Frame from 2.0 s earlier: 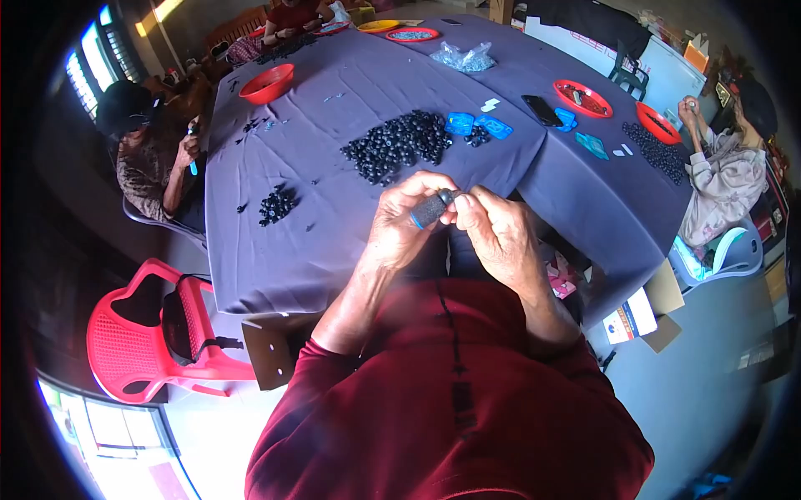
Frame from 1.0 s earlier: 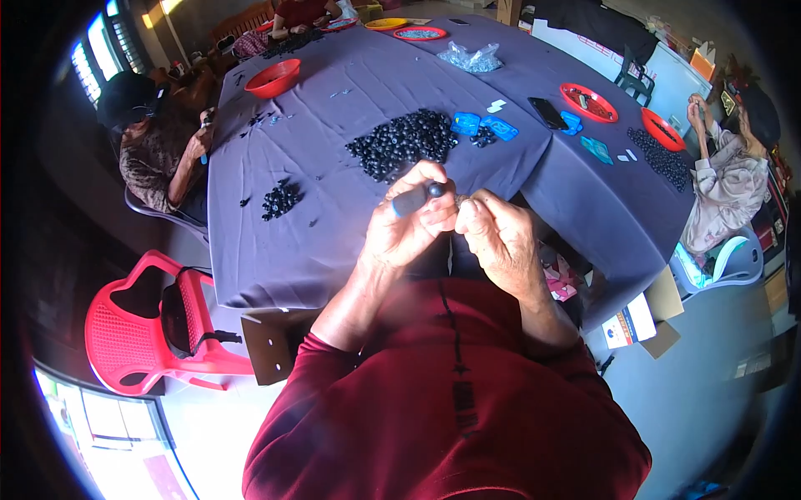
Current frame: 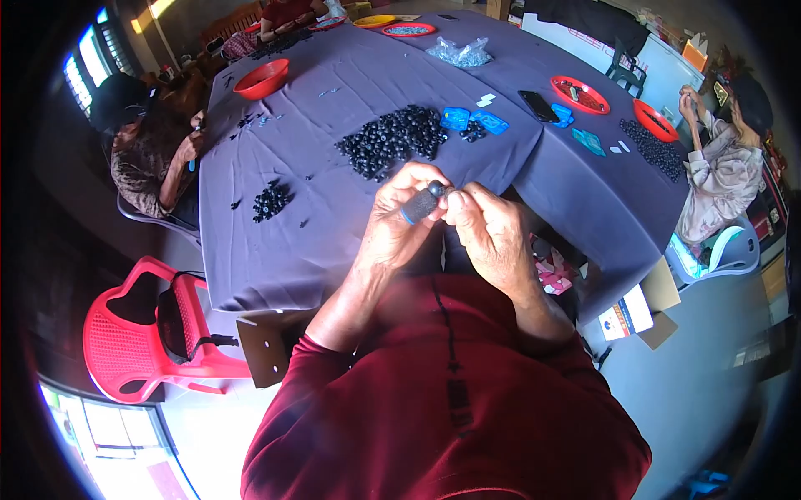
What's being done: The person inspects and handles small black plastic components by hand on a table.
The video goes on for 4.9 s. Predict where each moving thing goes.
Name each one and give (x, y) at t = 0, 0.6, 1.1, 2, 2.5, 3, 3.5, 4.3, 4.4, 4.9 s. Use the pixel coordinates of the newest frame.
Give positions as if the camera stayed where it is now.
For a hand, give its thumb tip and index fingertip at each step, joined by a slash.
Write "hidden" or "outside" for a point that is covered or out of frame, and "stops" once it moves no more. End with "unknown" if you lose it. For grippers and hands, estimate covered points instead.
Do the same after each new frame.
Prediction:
small craft knife with turquoise handle: (452, 191) (452, 193) (453, 195) (470, 189) (462, 187) (442, 187) (421, 209) (438, 192) (440, 188) (456, 183)
small round black plastic component: (436, 187) (444, 189) (433, 193) (430, 191) (391, 160) hidden hidden hidden hidden hidden
small round black plastic component: hidden hidden hidden hidden hidden hidden hidden (371, 134) (383, 150) (433, 187)
left hand: (419, 194)/(439, 180) (439, 200)/(442, 184) (411, 202)/(444, 187) (407, 194)/(441, 198) (376, 167)/(383, 159) (271, 187)/(269, 184) (340, 152)/(346, 142) (363, 136)/(367, 130) (380, 150)/(383, 139) (432, 199)/(441, 174)
right hand: (454, 198)/(457, 215) (445, 205)/(453, 214) (458, 199)/(459, 218) (460, 195)/(468, 208) (452, 194)/(462, 209) (443, 190)/(449, 212) (421, 213)/(432, 227) (438, 199)/(446, 214) (442, 195)/(449, 212) (458, 188)/(460, 209)

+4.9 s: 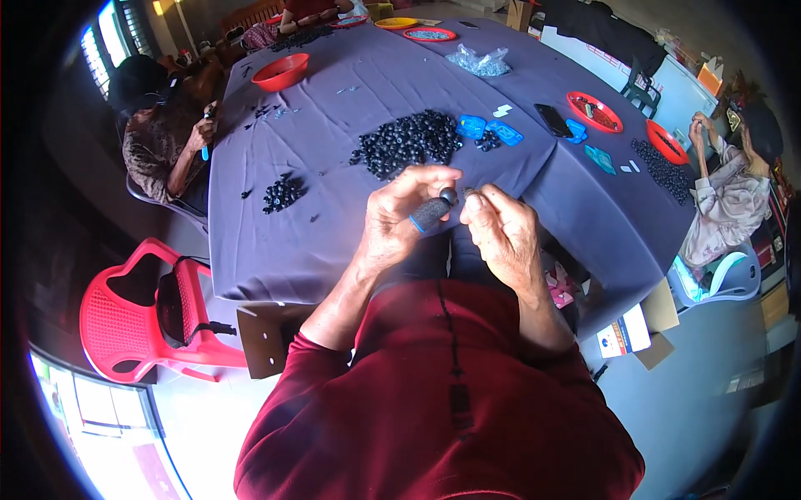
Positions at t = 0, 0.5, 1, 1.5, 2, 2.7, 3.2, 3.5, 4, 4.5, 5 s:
small craft knife with turquoise handle: (471, 192) (468, 195) (465, 201) (466, 200) (459, 204) (461, 205) (469, 204) (465, 202) (461, 207) (463, 205) (479, 198)
small round black plastic component: (448, 195) (429, 187) (443, 194) (437, 192) (443, 195) (447, 201) (435, 195) (439, 198) (445, 200) (449, 200) (438, 196)
left hand: (446, 207)/(456, 183) (429, 195)/(437, 176) (436, 202)/(447, 182) (425, 202)/(443, 181) (432, 203)/(445, 182) (442, 209)/(450, 191) (426, 202)/(444, 190) (425, 204)/(446, 190) (437, 208)/(447, 190) (441, 205)/(449, 190) (420, 202)/(446, 189)
right hand: (472, 198)/(472, 218) (470, 203)/(470, 221) (467, 208)/(465, 221) (468, 208)/(468, 224) (461, 213)/(465, 223) (463, 215)/(465, 220) (469, 213)/(465, 222) (470, 209)/(464, 221) (460, 214)/(468, 223) (461, 212)/(472, 223) (485, 206)/(473, 225)

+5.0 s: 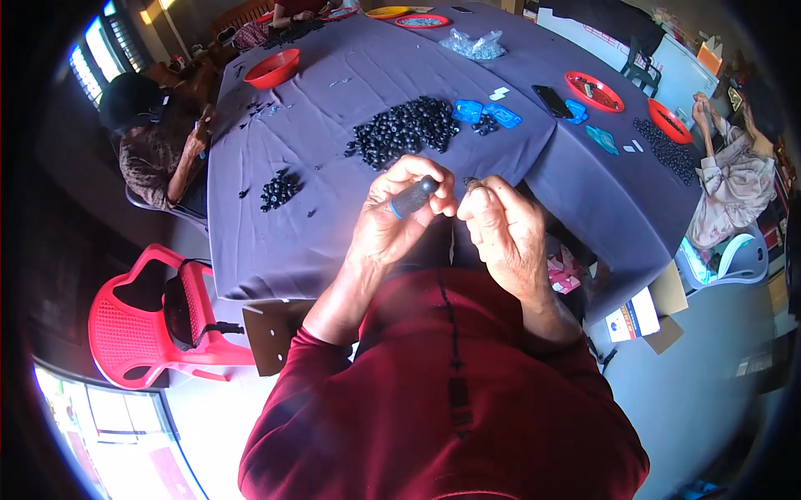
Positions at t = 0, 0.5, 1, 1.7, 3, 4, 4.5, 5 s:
small craft knife with turquoise handle: (472, 184) (471, 187) (469, 172) (449, 184) (456, 188) stops
small round black plastic component: (429, 184) (446, 194) hidden hidden hidden hidden hidden hidden
left hand: (410, 192)/(437, 177) (439, 203)/(450, 185) (285, 155)/(286, 151) (333, 152)/(329, 152) (424, 193)/(442, 176) (443, 202)/(452, 185) (389, 191)/(425, 165) (405, 195)/(433, 176)
right hand: (479, 192)/(468, 213) (452, 199)/(467, 204) (477, 174)/(465, 201) (449, 189)/(452, 211) (460, 194)/(458, 210) (448, 202)/(457, 211) (461, 194)/(463, 215) (457, 198)/(455, 215)

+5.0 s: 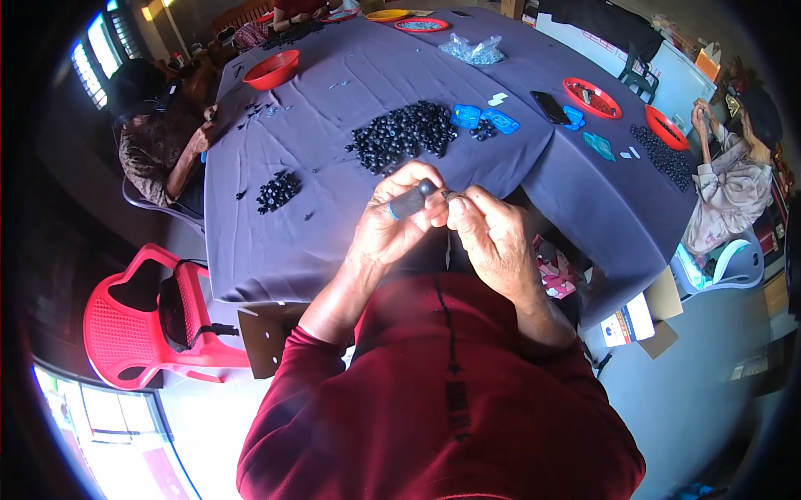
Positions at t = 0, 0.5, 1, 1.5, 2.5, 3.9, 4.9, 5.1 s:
small craft knife with turquoise handle: (453, 195) (451, 194) (455, 192) (473, 185) (453, 194) (478, 182) (457, 184) (466, 185)
small round black plastic component: hidden hidden hidden hidden hidden hidden (349, 136) (396, 135)
left hand: (405, 198)/(433, 180) (426, 201)/(443, 185) (431, 201)/(443, 183) (415, 193)/(445, 194) (411, 192)/(440, 187) (262, 184)/(263, 180) (349, 136)/(353, 130) (384, 135)/(397, 126)
right hand: (457, 202)/(454, 219) (452, 204)/(465, 217) (453, 202)/(465, 214) (474, 195)/(470, 213) (455, 201)/(460, 213) (479, 185)/(475, 209) (459, 189)/(460, 211) (468, 190)/(467, 212)

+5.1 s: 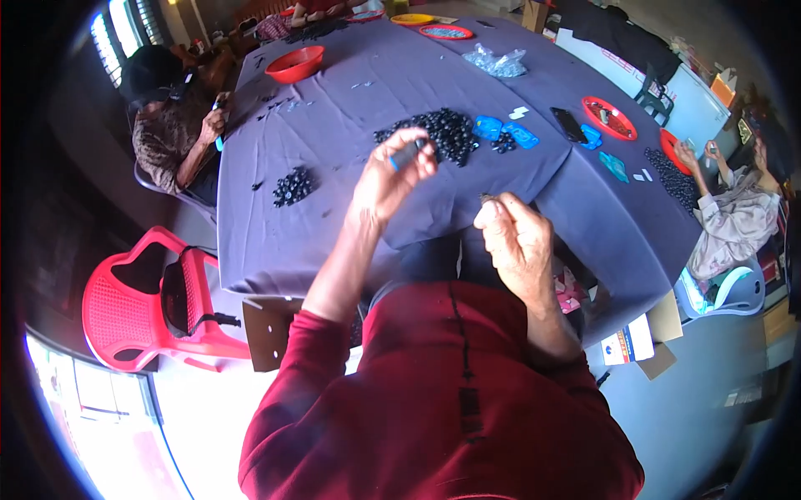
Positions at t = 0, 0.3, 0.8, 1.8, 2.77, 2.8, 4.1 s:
small round black plastic component: (421, 142) (461, 193) (471, 199) (476, 201) (469, 198) (471, 199) (463, 200)
left hand: (408, 142)/(421, 134) (449, 191)/(469, 180) (449, 211)/(478, 190) (467, 209)/(480, 193) (472, 213)/(472, 191) (473, 215)/(473, 192) (455, 207)/(467, 188)
right hand: (491, 204)/(487, 225) (491, 209)/(486, 223) (485, 211)/(488, 226) (479, 217)/(481, 229) (497, 208)/(495, 224) (496, 209)/(496, 225) (485, 217)/(484, 224)

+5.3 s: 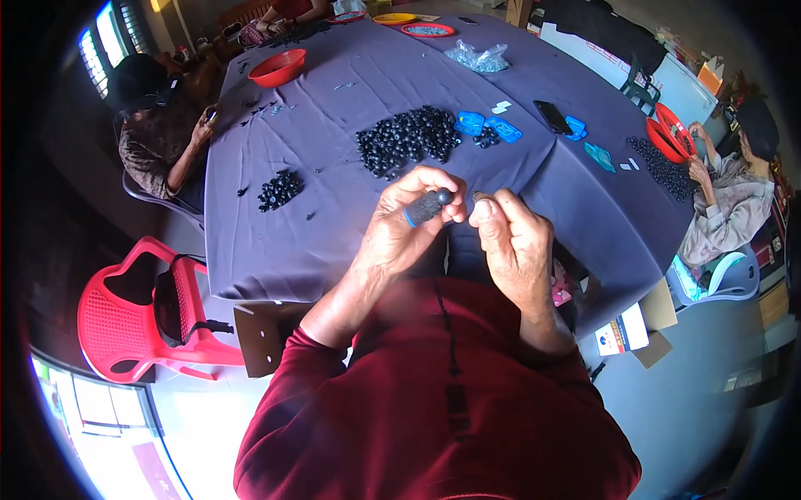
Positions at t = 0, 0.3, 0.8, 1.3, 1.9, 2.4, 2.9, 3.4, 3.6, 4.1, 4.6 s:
small craft knife with turquoise handle: (482, 197) (483, 201) (482, 203) (469, 213) (456, 212) (488, 204) (487, 201) (495, 203) (486, 203) (499, 179) (479, 188)
small round black plastic component: (444, 196) (455, 208) (453, 209) (450, 208) (455, 207) (453, 209) (459, 209) (442, 198) (448, 204) hidden hidden
left hand: (423, 201)/(451, 187) (453, 217)/(463, 201) (445, 215)/(456, 198) (445, 213)/(455, 195) (449, 215)/(459, 196) (443, 212)/(459, 200) (451, 216)/(463, 196) (425, 199)/(445, 185) (433, 206)/(450, 189) (331, 168)/(333, 155) (290, 164)/(286, 159)
right hand: (482, 203)/(479, 214) (463, 212)/(476, 220) (465, 216)/(470, 223) (471, 219)/(480, 230) (461, 218)/(473, 228) (484, 208)/(476, 222) (469, 212)/(473, 220) (488, 209)/(477, 220) (473, 214)/(472, 219) (497, 183)/(484, 204) (468, 195)/(471, 213)

